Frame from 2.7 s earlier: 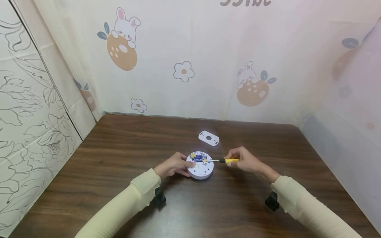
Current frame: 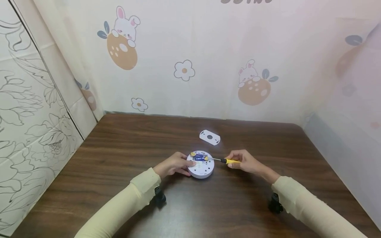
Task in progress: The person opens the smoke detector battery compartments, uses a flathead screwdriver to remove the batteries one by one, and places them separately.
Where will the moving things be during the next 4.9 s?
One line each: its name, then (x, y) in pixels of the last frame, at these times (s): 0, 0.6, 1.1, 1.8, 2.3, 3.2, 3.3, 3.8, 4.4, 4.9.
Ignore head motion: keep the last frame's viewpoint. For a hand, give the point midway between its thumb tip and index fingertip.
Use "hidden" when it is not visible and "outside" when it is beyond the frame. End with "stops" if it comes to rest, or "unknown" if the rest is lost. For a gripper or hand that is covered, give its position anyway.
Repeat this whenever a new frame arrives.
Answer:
yellow-handled flathead screwdriver: (227, 161) (227, 160) (232, 156) (241, 152) (240, 156) (239, 155) (239, 155) (239, 155) (243, 159) (243, 159)
right hand: (233, 163) (234, 161) (238, 156) (249, 153) (248, 156) (248, 157) (248, 157) (247, 153) (216, 156) (210, 160)

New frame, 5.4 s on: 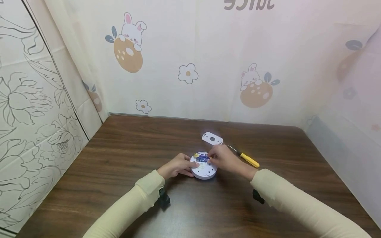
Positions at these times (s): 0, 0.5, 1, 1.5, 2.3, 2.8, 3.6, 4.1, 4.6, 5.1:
blue and yellow battery: (204, 160) (204, 153) (202, 145) (197, 139) stops
right hand: (213, 159) (213, 153) (210, 146) (205, 139) (203, 136) (202, 137) (207, 147) (206, 157) (205, 157) (205, 152)

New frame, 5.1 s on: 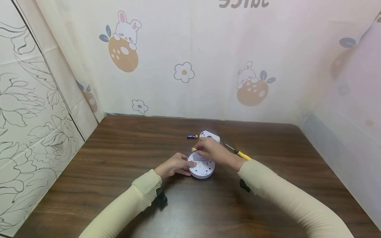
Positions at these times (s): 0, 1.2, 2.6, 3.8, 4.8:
blue and yellow battery: (195, 149) (191, 139) (190, 140) (193, 141) (193, 141)
right hand: (201, 152) (197, 140) (196, 141) (216, 131) (217, 139)

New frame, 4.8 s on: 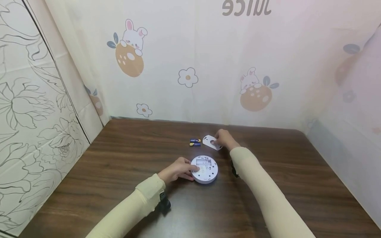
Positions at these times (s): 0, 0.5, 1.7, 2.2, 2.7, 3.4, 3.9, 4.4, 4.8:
white smoke detector cover plate: (213, 142) (213, 143) (214, 141) (214, 139) (214, 143) (208, 164) (207, 168) stops
right hand: (220, 143) (220, 142) (222, 138) (222, 136) (220, 140) (214, 159) (212, 163) (210, 163) (207, 164)

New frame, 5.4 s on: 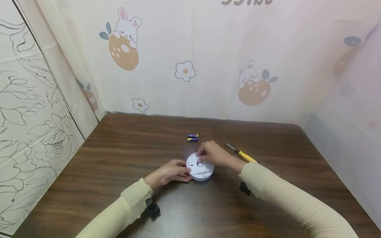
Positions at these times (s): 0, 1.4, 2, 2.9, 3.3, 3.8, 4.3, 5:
left hand: (196, 170) (196, 170) (199, 166) (199, 165) (200, 164) (199, 165) (199, 164) (192, 162)
right hand: (203, 159) (214, 164) (215, 165) (215, 164) (216, 165) (216, 165) (216, 166) (220, 163)

